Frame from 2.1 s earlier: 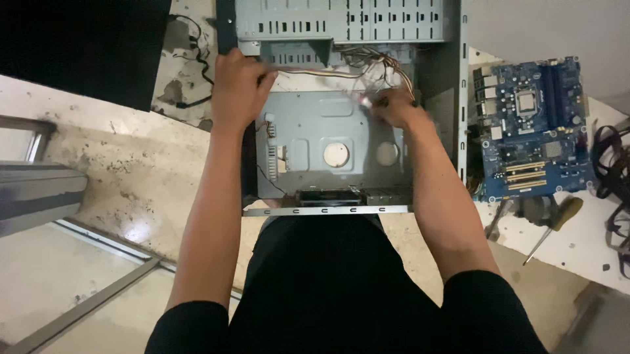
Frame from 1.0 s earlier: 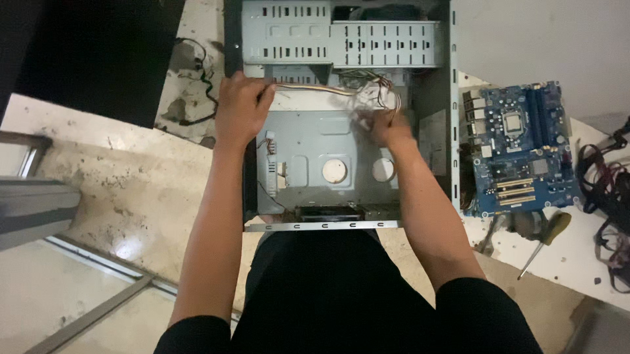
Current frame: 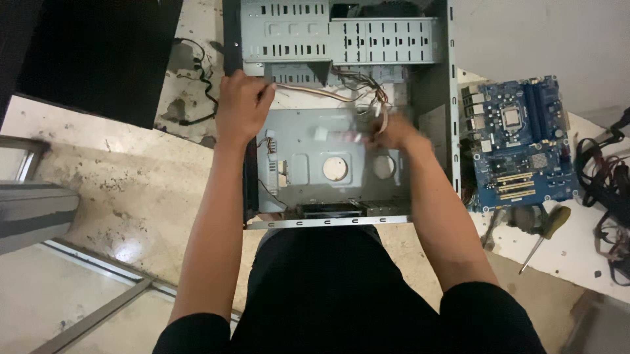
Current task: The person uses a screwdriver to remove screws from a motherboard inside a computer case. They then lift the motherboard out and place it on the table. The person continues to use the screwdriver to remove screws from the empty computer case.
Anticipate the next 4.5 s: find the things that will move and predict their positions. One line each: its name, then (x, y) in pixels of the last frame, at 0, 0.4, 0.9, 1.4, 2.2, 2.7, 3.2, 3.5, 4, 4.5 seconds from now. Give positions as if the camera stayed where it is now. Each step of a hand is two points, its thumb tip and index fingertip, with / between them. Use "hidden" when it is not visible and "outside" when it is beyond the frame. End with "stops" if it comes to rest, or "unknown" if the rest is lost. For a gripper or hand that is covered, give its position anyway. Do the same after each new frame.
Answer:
red and white toothbrush: (349, 137) (335, 156) (356, 117) (353, 118) (348, 118) (335, 133) (324, 147) (319, 179) (325, 144) (323, 138)
right hand: (372, 138)/(371, 137) (358, 144)/(365, 146) (361, 129)/(363, 128) (377, 126)/(379, 123) (345, 133)/(355, 132) (379, 127)/(380, 129) (343, 151)/(341, 147) (338, 165)/(338, 167) (348, 140)/(344, 143) (343, 137)/(351, 137)

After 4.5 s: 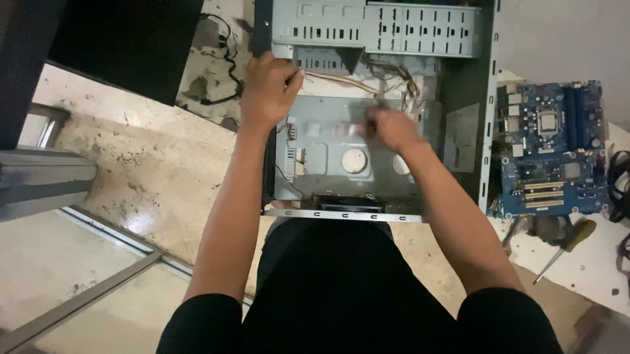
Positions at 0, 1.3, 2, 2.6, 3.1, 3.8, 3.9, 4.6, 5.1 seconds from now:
red and white toothbrush: (345, 130) (342, 152) (356, 99) (416, 98) (415, 110) (439, 126) (443, 128) (421, 141) (511, 160)
left hand: (300, 72)/(294, 85) (300, 74)/(294, 89) (301, 73)/(296, 79) (303, 67)/(294, 86) (305, 70)/(294, 86) (299, 73)/(290, 92) (300, 76)/(290, 91) (302, 79)/(292, 92) (302, 82)/(275, 99)
right hand: (365, 130)/(373, 132) (371, 137)/(371, 136) (373, 122)/(373, 122) (414, 128)/(414, 134) (413, 138)/(415, 129) (430, 144)/(426, 150) (429, 145)/(428, 149) (424, 156)/(421, 164) (497, 196)/(486, 198)

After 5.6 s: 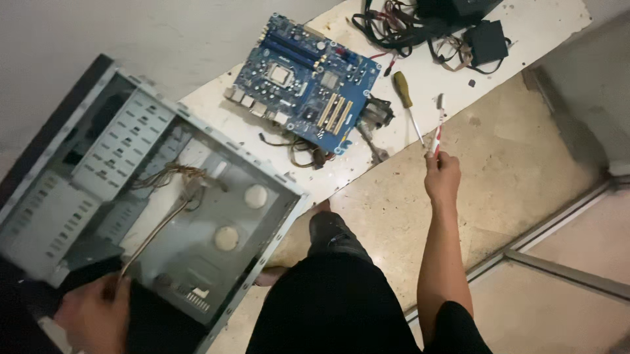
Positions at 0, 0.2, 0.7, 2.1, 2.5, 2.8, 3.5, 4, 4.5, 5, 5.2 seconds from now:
red and white toothbrush: (437, 134) (437, 109) (411, 78) hidden (407, 82) stops
yellow-handled screwdriver: (408, 106) (408, 106) (408, 106) (288, 159) (274, 237) (314, 251) (335, 279) (315, 299) (308, 309) stops
bundle of multicolored case wires: (177, 209) (195, 208) stops
left hand: (127, 282)/(115, 280) (140, 275)/(104, 261) (156, 303)/(166, 315) (227, 323)/(214, 295) (220, 324)/(222, 290) (217, 326)/(221, 294) (241, 300)/(230, 282) (246, 292)/(234, 283) stops
right hand: (429, 153)/(428, 167) (435, 127)/(434, 134) (422, 89)/(427, 84) (301, 146)/(280, 134) (273, 243)/(271, 218) (330, 278)/(326, 253) (349, 292)/(348, 278) (319, 306)/(315, 292) (314, 317)/(309, 304) stops

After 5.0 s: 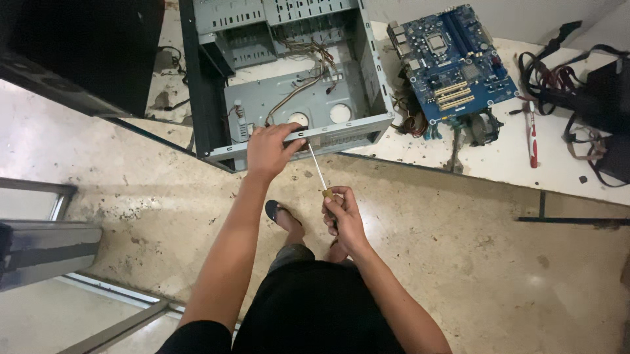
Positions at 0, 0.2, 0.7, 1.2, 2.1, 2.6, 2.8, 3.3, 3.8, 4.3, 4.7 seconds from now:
yellow-handled screwdriver: (326, 190) (325, 190) (321, 191) (318, 190) (321, 189) (318, 189) (320, 187) (317, 188) (318, 185) (312, 195) (318, 193)
right hand: (326, 199)/(328, 192) (328, 197)/(328, 192) (316, 201)/(321, 199) (322, 195)/(304, 200) (316, 190)/(310, 190) (314, 201)/(317, 178) (318, 190)/(315, 179) (313, 188)/(305, 184) (316, 201)/(316, 172) (312, 193)/(304, 183) (319, 181)/(300, 182)

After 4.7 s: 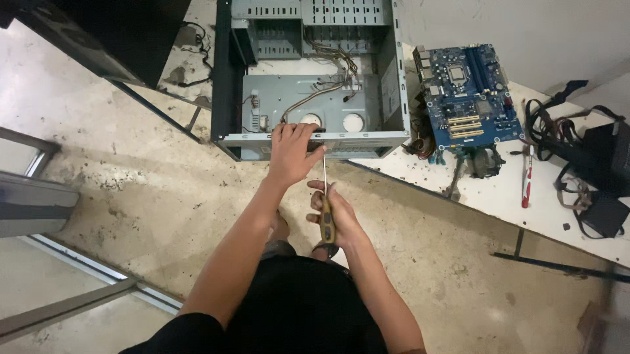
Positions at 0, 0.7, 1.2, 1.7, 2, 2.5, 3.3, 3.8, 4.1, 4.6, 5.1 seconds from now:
left hand: (323, 147)/(317, 128) (321, 163)/(309, 145) (328, 167)/(327, 167) (328, 153)/(327, 150) (326, 148)/(326, 145) (325, 144)/(325, 147) (326, 143)/(333, 149) (324, 143)/(333, 150) (326, 153)/(325, 153) (323, 153)/(327, 157) (329, 164)/(328, 167)
right hand: (329, 185)/(310, 183) (322, 192)/(315, 179) (326, 208)/(318, 187) (310, 231)/(314, 227) (330, 229)/(315, 214) (318, 228)/(320, 226) (322, 228)/(329, 225) (318, 240)/(321, 214) (313, 238)/(314, 215) (320, 237)/(314, 215) (327, 224)/(319, 215)

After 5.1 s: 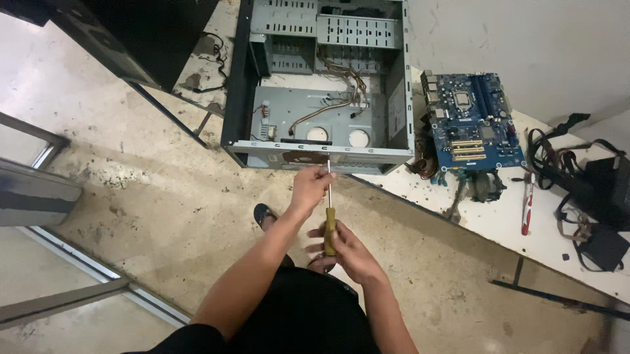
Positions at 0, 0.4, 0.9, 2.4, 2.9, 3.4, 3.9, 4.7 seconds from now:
yellow-handled screwdriver: (330, 207) (330, 207) (331, 209) (392, 213) (464, 232) (502, 221) (501, 220) (529, 223)
left hand: (333, 177)/(332, 179) (331, 158)/(329, 157) (331, 156)/(334, 158) (368, 220)/(370, 222) (316, 204)/(316, 196) (235, 270)/(237, 261) (244, 251)/(244, 250) (253, 233)/(251, 231)
right hand: (328, 235)/(320, 226) (317, 240)/(320, 231) (330, 236)/(326, 217) (371, 218)/(373, 220) (446, 228)/(442, 231) (491, 225)/(494, 235) (498, 227)/(498, 231) (512, 222)/(515, 225)

